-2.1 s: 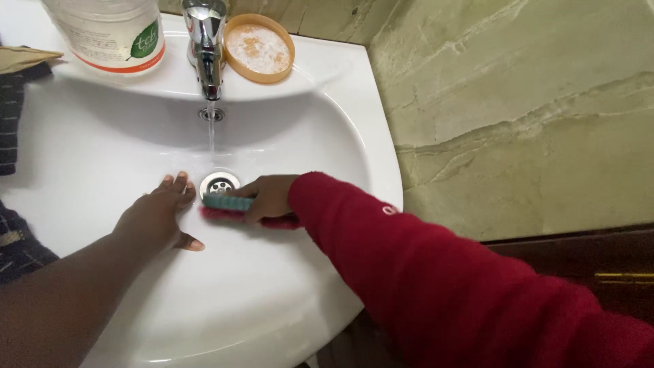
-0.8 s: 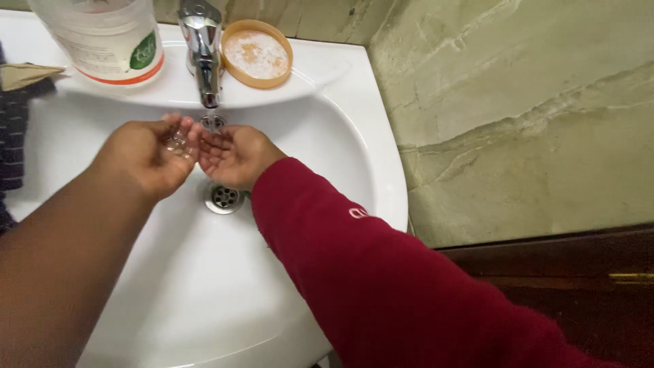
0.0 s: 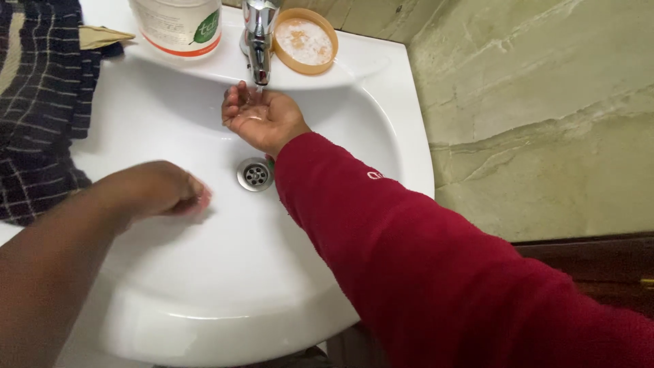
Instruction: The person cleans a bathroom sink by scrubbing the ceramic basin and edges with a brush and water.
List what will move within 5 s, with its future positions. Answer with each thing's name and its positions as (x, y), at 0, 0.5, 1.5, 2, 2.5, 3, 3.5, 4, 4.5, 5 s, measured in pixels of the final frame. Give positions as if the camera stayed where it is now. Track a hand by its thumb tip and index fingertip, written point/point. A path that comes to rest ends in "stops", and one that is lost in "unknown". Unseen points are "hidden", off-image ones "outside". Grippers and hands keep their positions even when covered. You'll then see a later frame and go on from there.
left hand: (196, 194)/(207, 197) (165, 194)/(181, 195) (130, 177)/(134, 153) (146, 182)/(148, 133) (183, 172)/(179, 148) (188, 179)/(190, 154) (188, 186)/(193, 162) (196, 186)/(202, 179) (262, 231)/(263, 215) (221, 139)/(245, 139)
right hand: (251, 93)/(239, 86) (223, 117)/(206, 129) (250, 93)/(227, 88) (264, 99)/(241, 91) (258, 92)/(245, 81) (274, 103)/(241, 100) (265, 81)/(244, 68) (257, 79)/(245, 72) (270, 171)/(272, 191) (260, 92)/(236, 89)

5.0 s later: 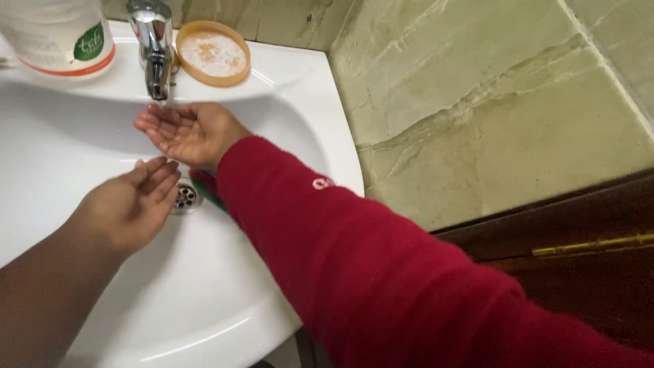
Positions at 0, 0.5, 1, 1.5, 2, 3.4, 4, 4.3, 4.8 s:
left hand: (138, 164)/(168, 160) (149, 126)/(158, 111) (157, 125)/(166, 113) (193, 128)/(199, 119) (274, 124)/(282, 144) (146, 113)/(160, 107) (93, 162)/(110, 152) (169, 148)/(177, 133) (292, 202)/(291, 222)
right hand: (180, 109)/(151, 109) (179, 119)/(156, 109) (179, 118)/(159, 114) (220, 124)/(206, 115) (302, 131)/(295, 141) (178, 129)/(167, 120) (163, 118)/(148, 111) (191, 107)/(177, 104) (317, 182)/(311, 198)

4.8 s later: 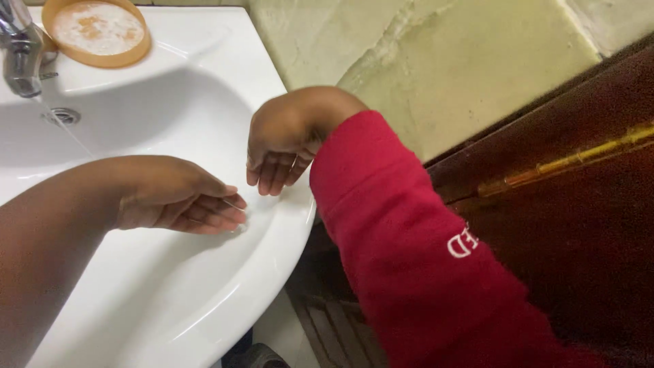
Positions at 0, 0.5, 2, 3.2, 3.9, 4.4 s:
left hand: (234, 188)/(239, 209) (111, 144)/(134, 144) (34, 140)/(45, 118) (177, 58)/(202, 73) (126, 44)/(157, 80) (112, 46)/(147, 81)
right hand: (252, 163)/(252, 181) (185, 142)/(178, 161) (57, 105)/(29, 99) (263, 40)/(258, 47) (216, 101)/(224, 43) (221, 110)/(221, 40)

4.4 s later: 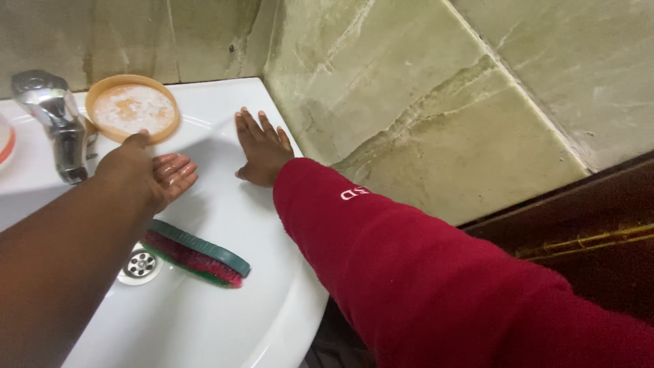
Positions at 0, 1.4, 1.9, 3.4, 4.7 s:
orange lid with white powder: (133, 109) outside outside outside outside
left hand: (143, 134)/(173, 159) outside outside outside (74, 225)/(88, 208)
right hand: (239, 175)/(238, 113) (241, 184)/(239, 117) (241, 188)/(239, 119) (237, 184)/(238, 118) (113, 198)/(88, 199)

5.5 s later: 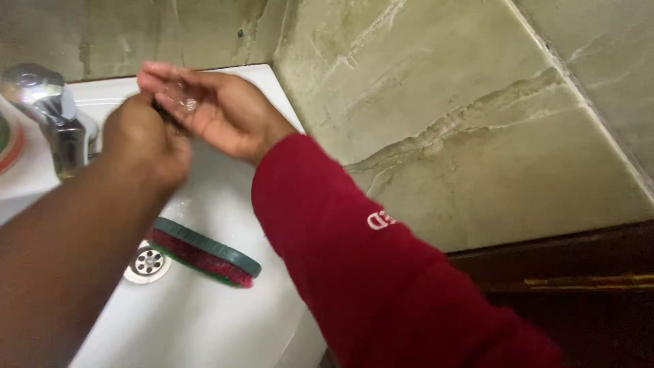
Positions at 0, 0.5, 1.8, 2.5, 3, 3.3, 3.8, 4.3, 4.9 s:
teal scrub brush with red and green bristles: (202, 252) (202, 252) (202, 252) (253, 185) (230, 101) (259, 82) (216, 87) (258, 73) (270, 84)
left hand: (156, 93)/(167, 80) (184, 142)/(144, 88) (194, 188)/(145, 88) (193, 163)/(153, 93) (192, 164)/(138, 88) (202, 169)/(143, 93) (194, 166)/(136, 89) (199, 168)/(143, 91) (195, 182)/(139, 89)
right hand: (186, 67)/(155, 66) (179, 132)/(183, 90) (205, 211)/(229, 199) (256, 173)/(252, 195) (219, 143)/(232, 84) (251, 114)/(264, 72) (212, 142)/(218, 82) (248, 112)/(261, 68) (252, 130)/(276, 80)

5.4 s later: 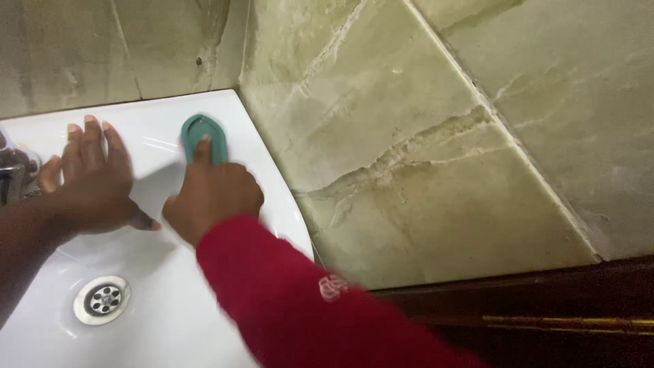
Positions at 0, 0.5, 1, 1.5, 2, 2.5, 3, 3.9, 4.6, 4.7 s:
teal scrub brush with red and green bristles: (205, 146) (171, 159) (205, 142) (156, 316) (132, 300) (117, 275) (170, 219) (179, 148) (163, 169) (151, 189)
left hand: (156, 224)/(102, 124) (154, 220)/(90, 121) (151, 213)/(74, 114) (108, 215)/(101, 134) (23, 244)/(49, 236) outside (7, 271)/(36, 256) (27, 254)/(64, 240) (34, 238)/(69, 235) (34, 235)/(74, 234)
right hand: (187, 199)/(213, 138) (164, 223)/(175, 152) (204, 185)/(211, 152) (155, 350)/(159, 305) (151, 292)/(130, 306) (160, 269)/(120, 287) (219, 209)/(177, 230) (203, 183)/(183, 136) (183, 209)/(167, 156) (185, 226)/(162, 178)

